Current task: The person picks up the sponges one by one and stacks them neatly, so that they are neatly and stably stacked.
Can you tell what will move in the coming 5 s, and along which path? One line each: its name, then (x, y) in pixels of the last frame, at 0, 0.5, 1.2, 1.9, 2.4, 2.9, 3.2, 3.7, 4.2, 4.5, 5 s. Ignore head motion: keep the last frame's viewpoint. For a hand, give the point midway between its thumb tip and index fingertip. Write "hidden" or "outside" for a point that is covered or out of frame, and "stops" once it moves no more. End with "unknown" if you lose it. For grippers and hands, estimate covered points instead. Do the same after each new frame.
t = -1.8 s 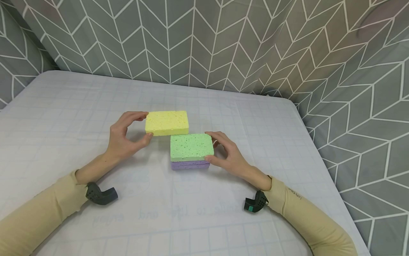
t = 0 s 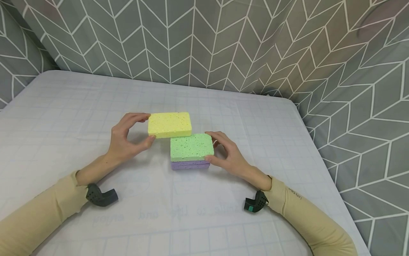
yellow sponge: (170, 124) (171, 125) (172, 127) (173, 128) (175, 129) (176, 131) (176, 131) (178, 132) (179, 134) (180, 135) (182, 136)
left hand: (148, 125) (148, 126) (150, 127) (150, 128) (151, 130) (153, 131) (153, 131) (154, 133) (155, 135) stops

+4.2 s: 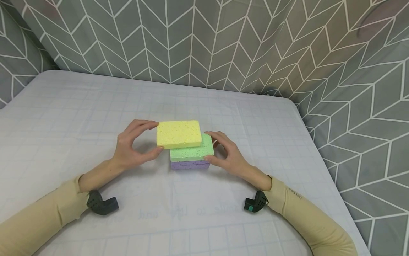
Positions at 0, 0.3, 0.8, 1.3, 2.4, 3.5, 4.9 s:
yellow sponge: (179, 134) (180, 135) (182, 136) (183, 137) (185, 139) (190, 142) (192, 143)
left hand: (155, 135) (156, 136) (157, 137) (159, 139) (160, 140) (165, 144) (167, 144)

